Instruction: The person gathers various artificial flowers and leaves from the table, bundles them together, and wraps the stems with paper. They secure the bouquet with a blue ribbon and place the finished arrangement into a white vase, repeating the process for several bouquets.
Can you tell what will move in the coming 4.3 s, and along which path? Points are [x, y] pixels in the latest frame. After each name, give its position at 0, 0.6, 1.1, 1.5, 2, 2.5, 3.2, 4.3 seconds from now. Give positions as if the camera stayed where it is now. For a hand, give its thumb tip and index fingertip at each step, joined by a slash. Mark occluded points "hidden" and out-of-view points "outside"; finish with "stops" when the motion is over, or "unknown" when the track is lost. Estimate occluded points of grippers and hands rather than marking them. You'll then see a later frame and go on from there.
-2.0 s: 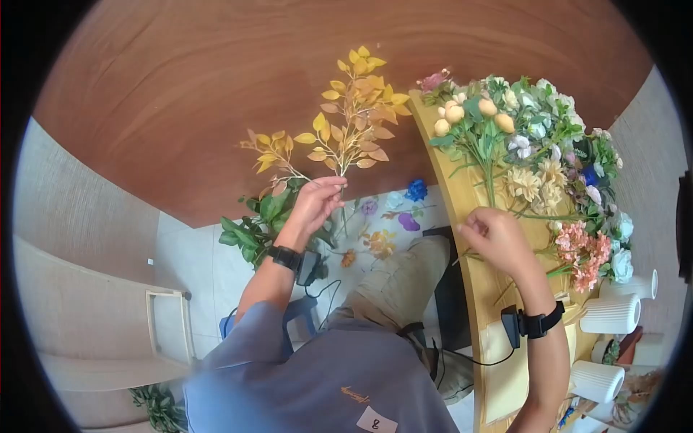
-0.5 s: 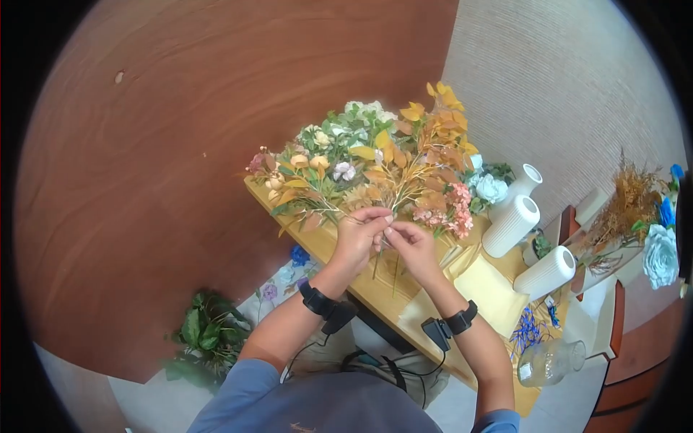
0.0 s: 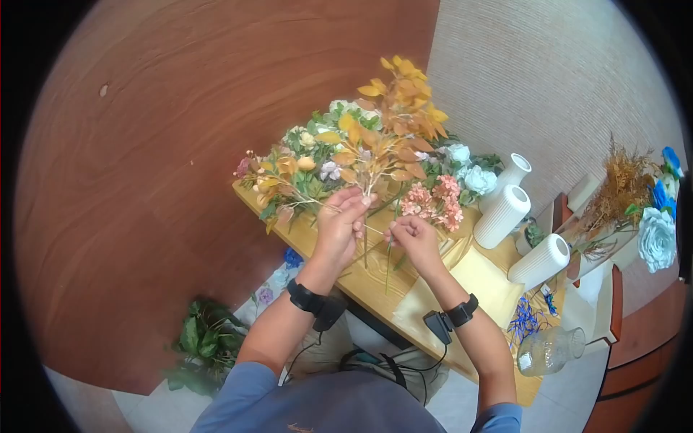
large yellow-orange leaf branch: [388, 139] [359, 123] [351, 129] [384, 135] [385, 134] [421, 129] [391, 118] [354, 121]
small yellow-orange leaf sprig: [286, 192] [275, 189] [281, 193] [290, 188] [295, 171] [316, 148] [345, 139] [330, 142]
small pale yellow flower stem: hidden [413, 140] [440, 158] [427, 155] [422, 149] [451, 136] [426, 138] [475, 146]
left hand: [366, 199]/[361, 189] [347, 190]/[346, 180] [352, 187]/[353, 178] [366, 195]/[367, 186] [371, 195]/[374, 185] [364, 194]/[373, 192] [395, 198]/[402, 207] [333, 176]/[341, 185]
right hand: [394, 224]/[392, 223] [396, 231]/[396, 230] [382, 241]/[385, 240] [372, 244]/[375, 245] [380, 246]/[376, 240] [402, 230]/[399, 223] [391, 239]/[387, 231] [438, 218]/[432, 211]

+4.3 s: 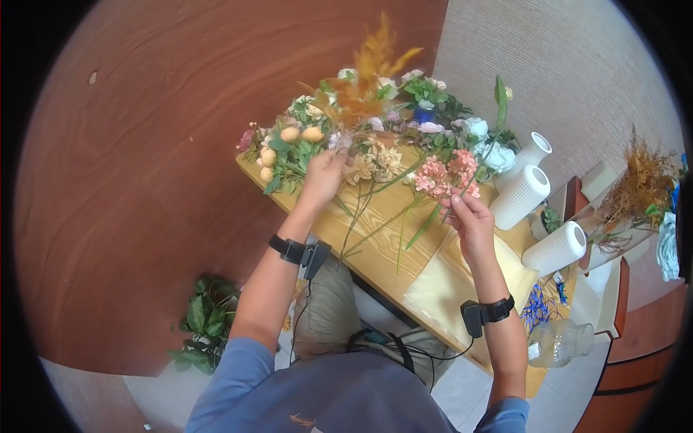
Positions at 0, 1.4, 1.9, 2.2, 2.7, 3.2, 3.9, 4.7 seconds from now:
large yellow-orange leaf branch: [365, 89] [470, 136] [459, 137] [462, 138] [454, 135] [450, 133] [448, 134] [449, 128]
small pale yellow flower stem: [499, 121] [496, 129] hidden hidden hidden [483, 115] [481, 113] hidden
left hand: [343, 148]/[351, 158] [428, 206]/[431, 212] [418, 208]/[423, 213] [423, 211]/[427, 214] [418, 206]/[425, 213] [421, 200]/[432, 209] [420, 200]/[430, 212] [416, 201]/[427, 213]
right hand: [457, 197]/[451, 189] [447, 222]/[446, 214] [438, 223]/[436, 213] [443, 224]/[441, 214] [440, 224]/[438, 214] [438, 223]/[436, 213] [439, 225]/[437, 213] [432, 225]/[430, 214]

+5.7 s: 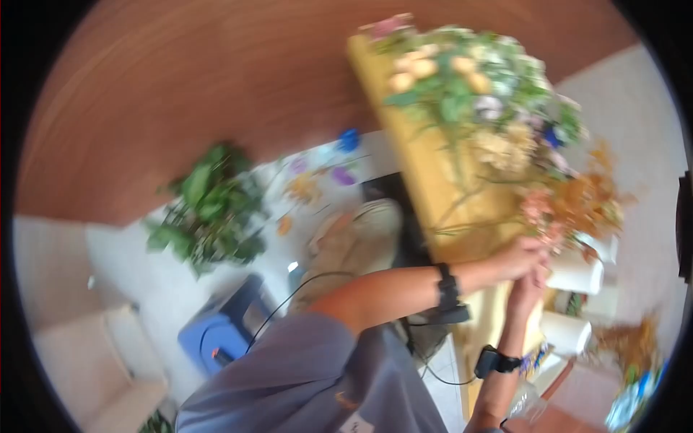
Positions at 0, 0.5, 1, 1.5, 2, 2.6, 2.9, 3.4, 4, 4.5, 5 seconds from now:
large yellow-orange leaf branch: [585, 204] [574, 190] [541, 159] stops
small pale yellow flower stem: hidden [608, 220] [567, 179] [558, 174] stops
left hand: [543, 252]/[544, 264] [546, 243]/[547, 258] [516, 221]/[516, 214] [490, 247]/[491, 246] [495, 250]/[498, 246] [503, 233]/[495, 242] [512, 261]/[508, 263] [610, 381]/[626, 351] [665, 290]/[658, 270] [626, 260]/[622, 249] [604, 251]/[598, 238]
right hand: [526, 266]/[525, 257] [529, 255]/[529, 245] [518, 216]/[516, 215] [514, 204]/[510, 207] [534, 244]/[530, 243] [550, 304]/[545, 306] [534, 357]/[530, 359] outside/[581, 425] [649, 347]/[640, 353] [613, 305]/[611, 302] [599, 305]/[597, 303]

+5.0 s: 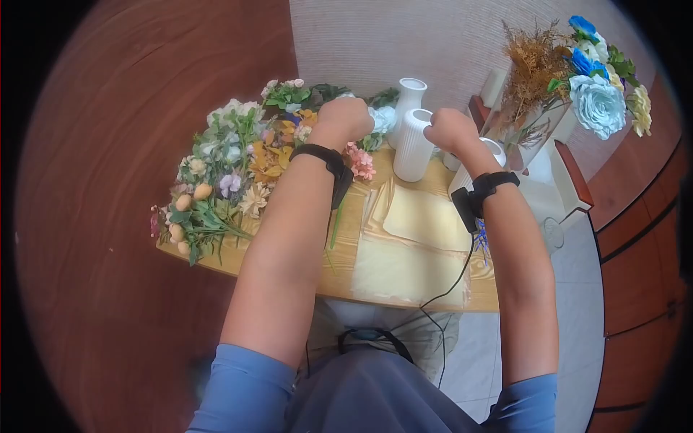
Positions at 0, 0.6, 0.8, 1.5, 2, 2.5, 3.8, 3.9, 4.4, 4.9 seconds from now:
white and blush peony stem: [236, 119] [236, 119] [236, 119] [236, 119] [236, 119] [236, 119] [236, 119] [236, 119] [239, 122] [227, 102]
left hand: [364, 119]/[355, 120] [362, 130]/[354, 131] [362, 131]/[352, 132] [363, 132]/[353, 133] [364, 134]/[355, 135] [366, 133]/[357, 134] [235, 151]/[236, 155] [234, 154]/[233, 158] [240, 156]/[241, 158] [232, 131]/[232, 131]

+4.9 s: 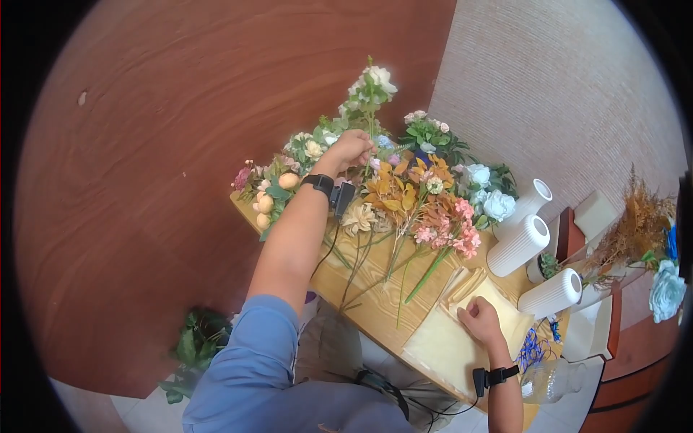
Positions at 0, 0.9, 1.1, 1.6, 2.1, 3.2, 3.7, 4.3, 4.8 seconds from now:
small pale yellow flower stem: [434, 187] [434, 187] [434, 187] [434, 187] [434, 187] [491, 169] [334, 154] hidden hidden
white and blush peony stem: [369, 105] [505, 145] [527, 174] [548, 214] [550, 211] [545, 208] [548, 210] [543, 208] [551, 211]
left hand: [372, 142]/[372, 143] [504, 256]/[510, 245] [510, 292]/[514, 280] [473, 290]/[470, 287] [406, 244]/[399, 243] [463, 260]/[459, 261] [355, 211]/[345, 214] [406, 247]/[401, 248] [421, 248]/[421, 243]
right hand: [462, 312]/[472, 313] [503, 293]/[498, 296] [518, 288]/[515, 276] [543, 283]/[526, 290] [549, 285]/[532, 293] [533, 283]/[520, 276] [536, 287]/[524, 281] [536, 286]/[521, 281] [541, 284]/[526, 279]

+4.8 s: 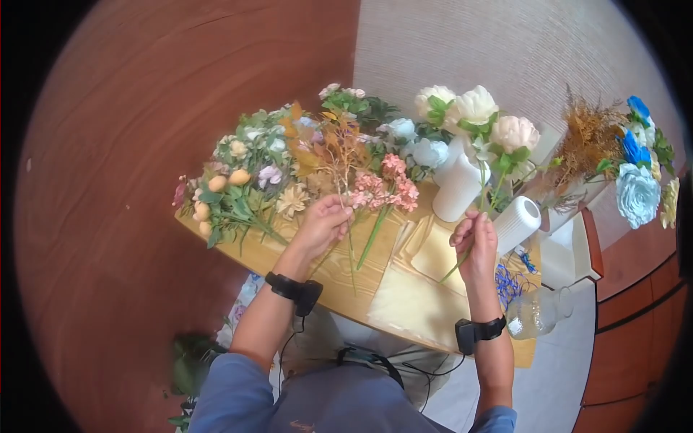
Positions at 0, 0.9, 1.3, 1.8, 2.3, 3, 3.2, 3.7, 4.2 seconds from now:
large yellow-orange leaf branch: [330, 152] [338, 146] [361, 136] [371, 146] [384, 135] [377, 120] [371, 122] [438, 144] [441, 140]
small yellow-orange leaf sprig: [311, 160] [292, 153] [317, 141] [301, 145] [307, 154] [315, 181] stops
white and blush peony stem: [482, 143] [458, 151] [425, 153] [442, 152] [460, 150] [453, 148] [451, 151] [476, 150] [475, 137]
left hand: [350, 210]/[348, 206] [377, 201]/[378, 196] [401, 208]/[404, 202] [374, 205]/[376, 203] [335, 212]/[327, 220] [419, 186]/[421, 194] [415, 192]/[414, 200] [429, 226]/[429, 222] [438, 237]/[439, 233]
right hand: [486, 215]/[468, 214] [425, 221]/[423, 209] [403, 229]/[402, 218] [425, 220]/[420, 214] [439, 220]/[433, 213] [430, 221]/[423, 213] [440, 217]/[430, 210] [446, 207]/[434, 200] [451, 212]/[430, 207]

